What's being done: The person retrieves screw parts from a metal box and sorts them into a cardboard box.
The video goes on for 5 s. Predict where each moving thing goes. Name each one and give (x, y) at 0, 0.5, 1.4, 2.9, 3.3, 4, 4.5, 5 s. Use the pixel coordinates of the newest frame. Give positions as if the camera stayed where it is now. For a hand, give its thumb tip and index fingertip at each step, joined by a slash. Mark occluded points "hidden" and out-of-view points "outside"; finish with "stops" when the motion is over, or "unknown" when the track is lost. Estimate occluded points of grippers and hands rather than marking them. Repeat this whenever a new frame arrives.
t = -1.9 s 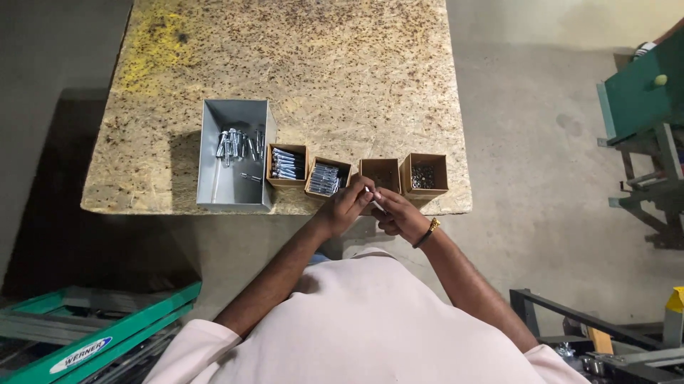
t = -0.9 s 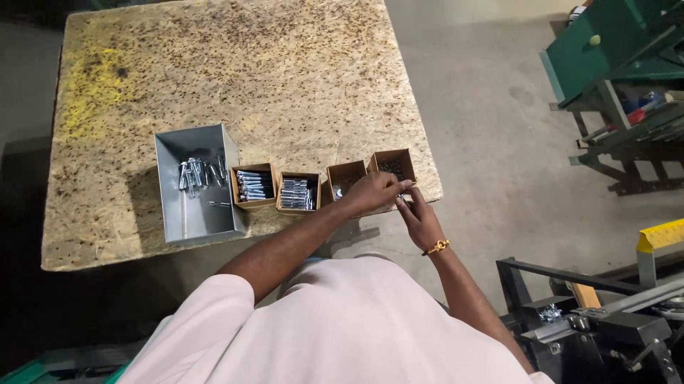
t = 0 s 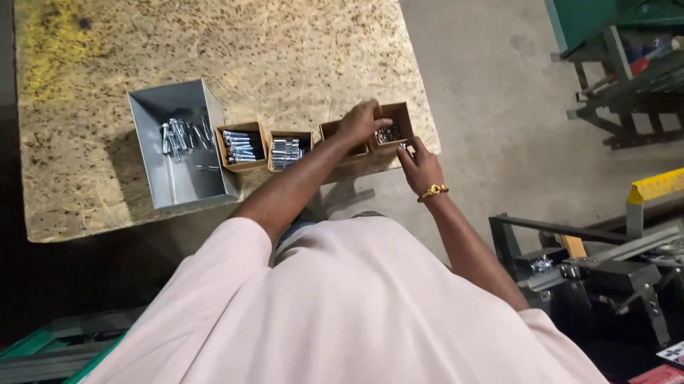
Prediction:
silver anchor bolt: hidden hidden hidden hidden hidden (224, 157) (263, 167) (288, 171)
left hand: (393, 124)/(380, 115) (288, 117)/(286, 122) (325, 168)/(316, 158) (235, 141)/(235, 144) (200, 159)/(196, 154) (232, 157)/(224, 149) (250, 161)/(254, 158) (283, 164)/(286, 168)
right hand: (395, 148)/(401, 145) (348, 143)/(350, 138) (347, 105)/(345, 131) (288, 148)/(284, 146) (283, 154)/(279, 148) (240, 160)/(236, 143) (273, 157)/(264, 163) (304, 180)/(287, 162)

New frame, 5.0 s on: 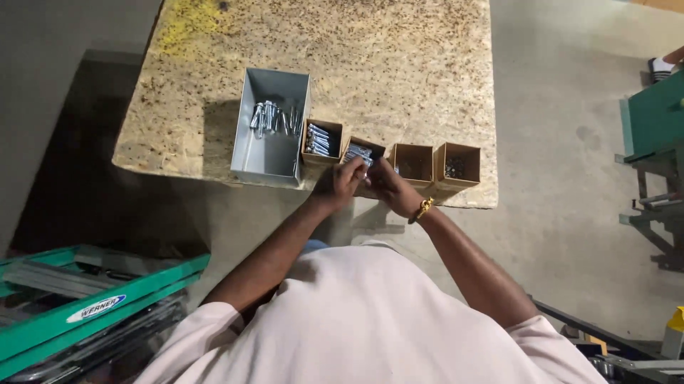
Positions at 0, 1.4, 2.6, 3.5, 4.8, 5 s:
silver anchor bolt: (364, 177) (388, 182) hidden hidden hidden hidden
left hand: (368, 168)/(367, 174) (398, 157)/(387, 162) (456, 181)/(433, 182) (475, 156)/(472, 164) (387, 189)/(382, 175) (374, 172)/(371, 170)
right hand: (372, 190)/(363, 170) (391, 186)/(391, 176) (439, 192)/(440, 187) (465, 162)/(474, 162) (422, 140)/(420, 157) (405, 147)/(398, 160)

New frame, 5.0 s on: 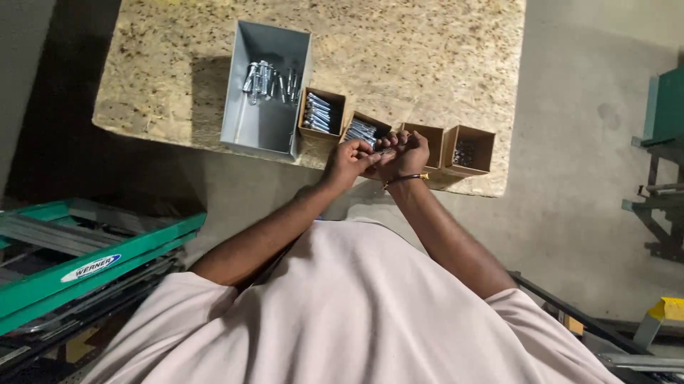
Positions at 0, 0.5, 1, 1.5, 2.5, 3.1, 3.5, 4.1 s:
silver anchor bolt: hidden hidden hidden hidden hidden hidden (286, 104) (318, 118)
left hand: (377, 154)/(374, 151) (304, 103)/(306, 98) (309, 98)/(303, 97) (316, 109)/(312, 108) (269, 98)/(269, 75) (255, 102)/(260, 86) (295, 111)/(297, 98) (326, 109)/(331, 110)
right hand: (413, 129)/(405, 143) (362, 129)/(364, 128) (357, 129)/(352, 122) (339, 144)/(357, 117) (340, 142)/(348, 112) (349, 145)/(352, 120) (325, 133)/(336, 107) (341, 118)/(335, 132)

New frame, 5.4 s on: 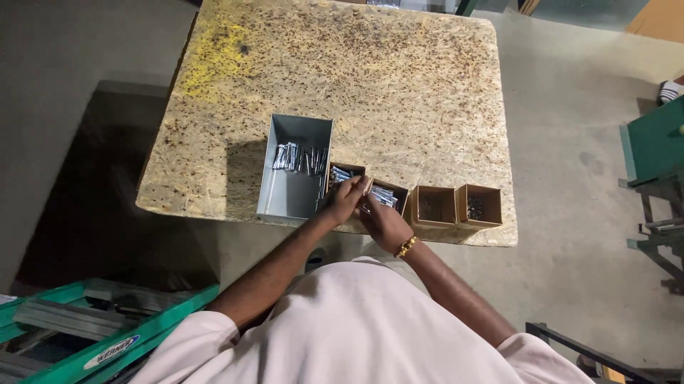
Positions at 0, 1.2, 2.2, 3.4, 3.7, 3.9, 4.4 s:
silver anchor bolt: (363, 193) (362, 193) hidden (359, 183) (350, 180) (349, 178) hidden
left hand: (367, 178)/(370, 191) (368, 185)/(367, 194) (422, 169)/(420, 169) (345, 186)/(346, 187) (343, 177)/(339, 178) (345, 183)/(338, 176) (303, 182)/(300, 174)
right hand: (361, 215)/(361, 204) (395, 202)/(394, 195) (462, 226)/(469, 226) (419, 193)/(417, 201) (393, 208)/(404, 204) (393, 205)/(403, 203) (390, 198)/(410, 185)

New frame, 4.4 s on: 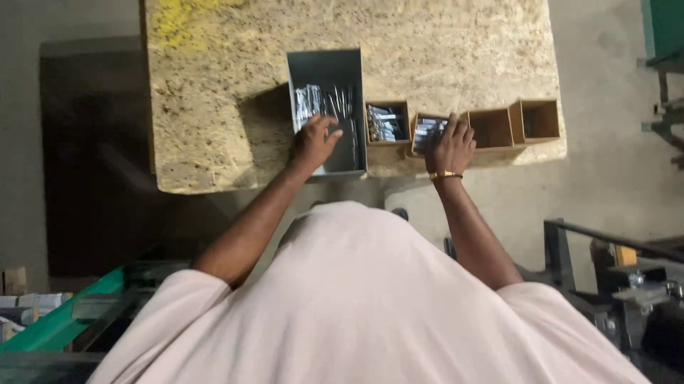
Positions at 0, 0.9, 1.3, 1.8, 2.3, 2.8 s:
silver anchor bolt: hidden hidden hidden hidden (308, 92) (326, 104)
left hand: (340, 133)/(334, 125) (330, 135)/(329, 116) (327, 138)/(329, 120) (323, 109)/(323, 107) (312, 107)/(311, 106) (333, 105)/(318, 87)
right hand: (433, 132)/(455, 114) (402, 144)/(430, 125) (422, 172)/(429, 139) (460, 186)/(455, 158) (478, 181)/(467, 158) (454, 157)/(439, 153)

